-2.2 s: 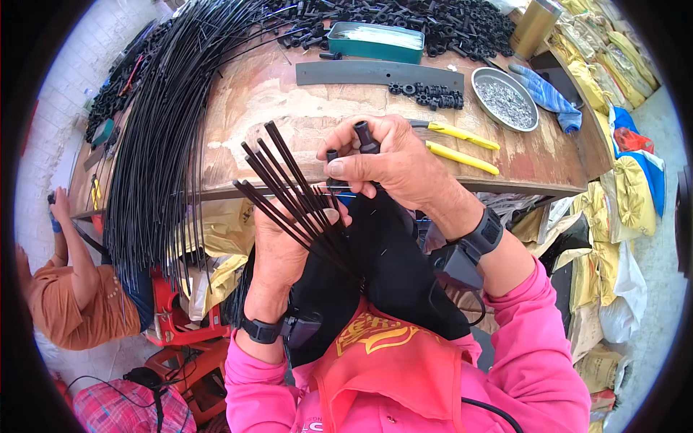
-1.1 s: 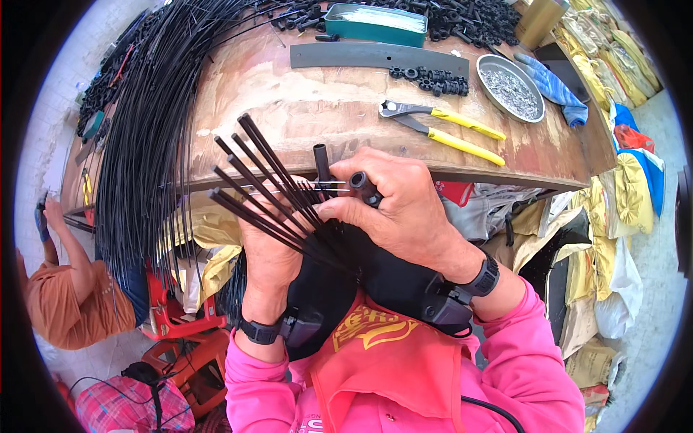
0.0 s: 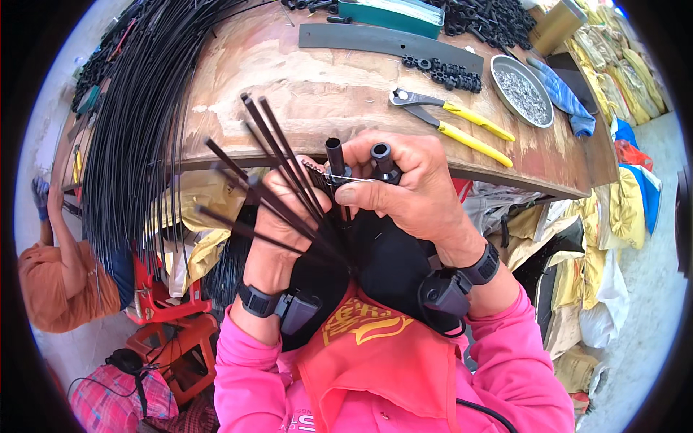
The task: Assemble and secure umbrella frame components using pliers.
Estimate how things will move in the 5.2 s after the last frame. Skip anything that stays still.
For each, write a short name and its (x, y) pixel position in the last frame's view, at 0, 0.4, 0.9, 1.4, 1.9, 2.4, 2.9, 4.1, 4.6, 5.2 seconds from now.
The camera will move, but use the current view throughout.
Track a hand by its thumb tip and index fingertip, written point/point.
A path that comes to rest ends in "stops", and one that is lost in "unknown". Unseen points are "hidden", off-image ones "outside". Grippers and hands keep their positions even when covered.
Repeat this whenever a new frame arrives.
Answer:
black umbrella rib and shaft assembly: (316, 200) (314, 204) (314, 198) (310, 203) (304, 191) (308, 192) (302, 191) (305, 204) (312, 204) (333, 209)
black plastic tubular sleeve: (384, 163) (377, 166) (377, 158) (369, 156) (373, 141) (308, 81) (306, 98) (320, 126) (324, 131) (380, 136)
left hand: (332, 186)/(324, 176) (328, 203)/(320, 179) (323, 191)/(316, 174) (324, 192)/(322, 174) (326, 179)/(322, 128) (322, 178)/(342, 163) (319, 178)/(333, 151) (327, 192)/(340, 164) (332, 195)/(345, 167) (371, 190)/(381, 189)
right hand: (342, 194)/(340, 169) (333, 196)/(337, 178) (336, 189)/(336, 168) (326, 193)/(323, 172) (329, 171)/(326, 142) (283, 61)/(270, 68) (291, 84)/(272, 87) (295, 123)/(331, 129) (298, 123)/(336, 131) (380, 209)/(367, 166)

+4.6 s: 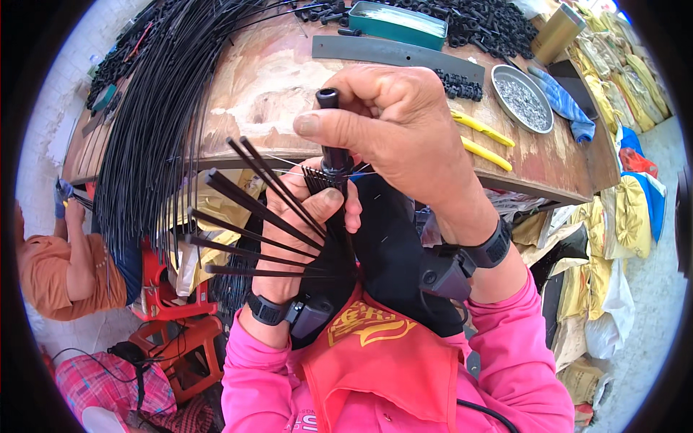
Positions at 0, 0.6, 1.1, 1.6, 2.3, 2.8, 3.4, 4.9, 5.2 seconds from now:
black umbrella rib and shaft assembly: (321, 200) (340, 205) (417, 210) (421, 209) (420, 213) (424, 197) (443, 203) (425, 201) (429, 200)
black plastic tubular sleeve: (332, 132) (383, 139) (454, 155) (453, 145) (464, 160) (460, 138) (475, 148) (450, 144) (457, 144)
left hand: (339, 192)/(351, 167) (375, 188)/(385, 188) (422, 209)/(436, 201) (433, 203)/(408, 171) (421, 219)/(409, 180) (433, 196)/(444, 162) (437, 197)/(426, 191) (426, 184)/(409, 175) (426, 195)/(416, 192)
right hand: (309, 123)/(343, 132) (383, 204)/(372, 166) (443, 204)/(422, 173) (440, 209)/(414, 157) (445, 228)/(424, 178) (463, 165)/(456, 133) (450, 190)/(453, 162) (428, 178)/(430, 144) (434, 175)/(443, 148)

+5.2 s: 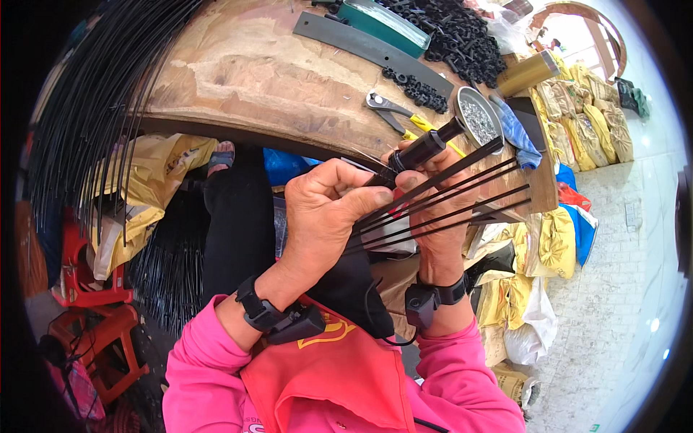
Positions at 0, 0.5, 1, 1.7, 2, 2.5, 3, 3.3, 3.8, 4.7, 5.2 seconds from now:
black umbrella rib and shaft assembly: (386, 197) (380, 201) (382, 207) (382, 217) (377, 231) (393, 301) (342, 179) (255, 169) (206, 170) (234, 186) (233, 192)
black plastic tubular sleeve: (424, 147) (416, 151) (431, 163) (426, 177) (423, 198) (453, 267) (385, 125) (269, 121) (190, 135) (224, 143) (225, 158)
left hand: (384, 192)/(374, 187) (375, 185)/(359, 190) (393, 199)/(366, 182) (385, 209)/(365, 180) (377, 221)/(364, 191) (397, 284)/(391, 235) (356, 224)/(342, 169) (291, 165)/(283, 155) (176, 168)/(244, 141) (254, 198)/(271, 152) (248, 209)/(268, 170)
right hand: (395, 173)/(406, 149) (384, 186)/(396, 152) (397, 186)/(403, 152) (382, 207)/(390, 172) (380, 234)/(382, 198) (411, 315)/(402, 277) (354, 152)/(360, 145) (308, 134)/(313, 135) (242, 193)/(251, 162) (271, 193)/(273, 196) (276, 219)/(286, 207)

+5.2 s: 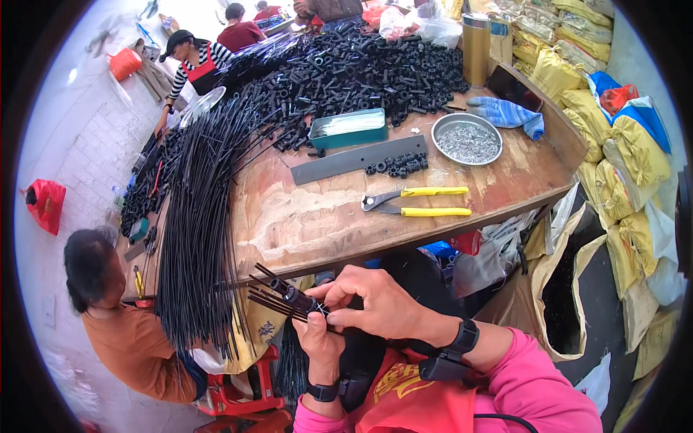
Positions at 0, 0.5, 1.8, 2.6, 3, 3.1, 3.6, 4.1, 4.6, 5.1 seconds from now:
black umbrella rib and shaft assembly: (303, 310) (311, 298) (317, 275) (340, 274) (341, 277) (341, 277) (341, 280) (350, 269) (323, 282) (327, 290)
black plastic tubular sleeve: (291, 293) (299, 279) (310, 249) (340, 246) (343, 253) (343, 253) (342, 256) (354, 248) (323, 261) (326, 267)
yellow-handled pliers: (406, 201) (406, 201) (372, 325) (407, 275) (403, 310) (406, 300) (403, 309) (411, 280) (387, 314) (383, 324)
left hand: (310, 317)/(327, 286) (324, 305)/(338, 276) (307, 288)/(354, 273) (354, 274)/(367, 262) (346, 287)/(373, 273) (350, 280)/(374, 268) (353, 284)/(372, 277) (366, 270)/(377, 267) (322, 290)/(356, 278) (325, 300)/(358, 288)
right hand: (333, 316)/(338, 306) (396, 255)/(406, 243) (410, 330)/(362, 342) (416, 298)/(429, 261) (433, 346)/(427, 326) (432, 324)/(433, 311) (432, 357)/(424, 323) (424, 306)/(436, 269) (408, 351)/(406, 329) (409, 326)/(393, 346)

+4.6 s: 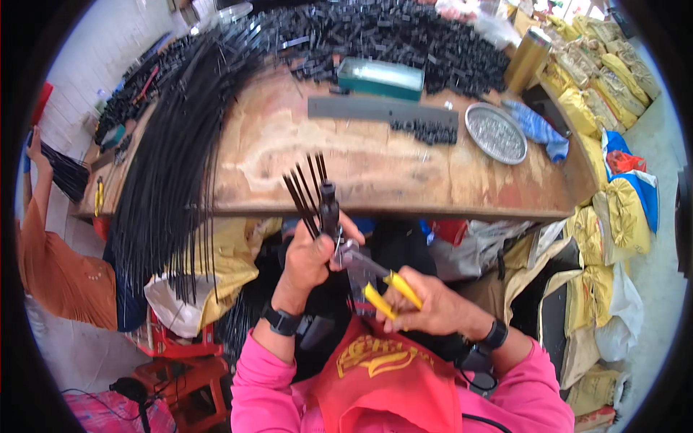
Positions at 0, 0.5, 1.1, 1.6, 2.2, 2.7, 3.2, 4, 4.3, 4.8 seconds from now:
black umbrella rib and shaft assembly: (323, 229) (324, 240) (321, 246) (305, 237) (326, 255) (332, 247) (365, 254) (379, 244) (378, 250) (380, 250)
black plastic tubular sleeve: (329, 206) (329, 214) (324, 222) (302, 209) (332, 238) (342, 223) (382, 237) (399, 230) (393, 238) (395, 237)
yellow-handled pliers: (378, 281) (379, 292) (380, 299) (382, 313) (379, 312) (395, 300) (417, 297) (430, 287) (418, 309) (431, 286)
left hand: (324, 239)/(356, 234) (325, 251)/(354, 246) (328, 262)/(355, 249) (310, 249)/(353, 239) (323, 268)/(365, 260) (343, 261)/(364, 249) (383, 266)/(386, 260) (399, 263)/(397, 255) (393, 273)/(394, 264) (395, 270)/(395, 254)
right hand: (391, 327)/(393, 303) (407, 300)/(384, 319) (397, 312)/(395, 329) (405, 327)/(393, 342) (419, 320)/(372, 335) (427, 302)/(402, 323) (421, 345)/(434, 304) (429, 323)/(445, 285) (440, 363)/(427, 324) (427, 320)/(454, 275)

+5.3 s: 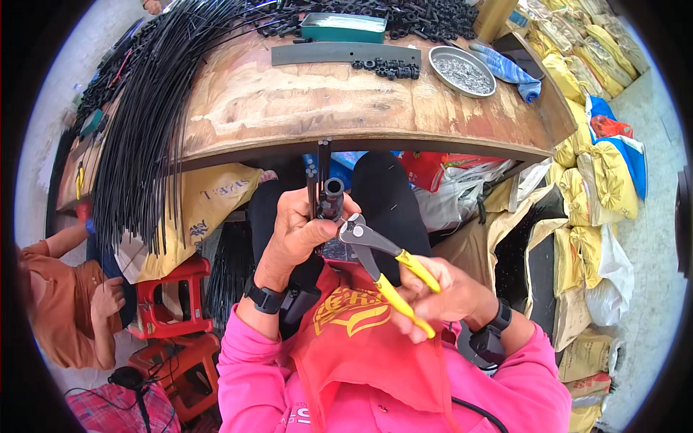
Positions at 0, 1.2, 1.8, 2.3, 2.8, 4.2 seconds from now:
black umbrella rib and shaft assembly: (323, 211) (309, 190) (305, 188) (284, 175) (295, 189) (288, 180)
black plastic tubular sleeve: (334, 197) (316, 172) (311, 171) (289, 167) (305, 180) (298, 172)
yellow-handled pliers: (391, 266) (359, 238) (352, 237) (397, 136) (465, 57) (470, 57)
left hand: (336, 227)/(350, 205) (309, 196)/(334, 196) (303, 195)/(326, 196) (300, 185)/(320, 178) (300, 195)/(336, 188) (296, 190)/(332, 190)
right hand: (420, 309)/(419, 289) (379, 264)/(368, 268) (370, 248)/(363, 266) (402, 172)/(395, 152) (481, 74)/(479, 73) (482, 77)/(485, 75)

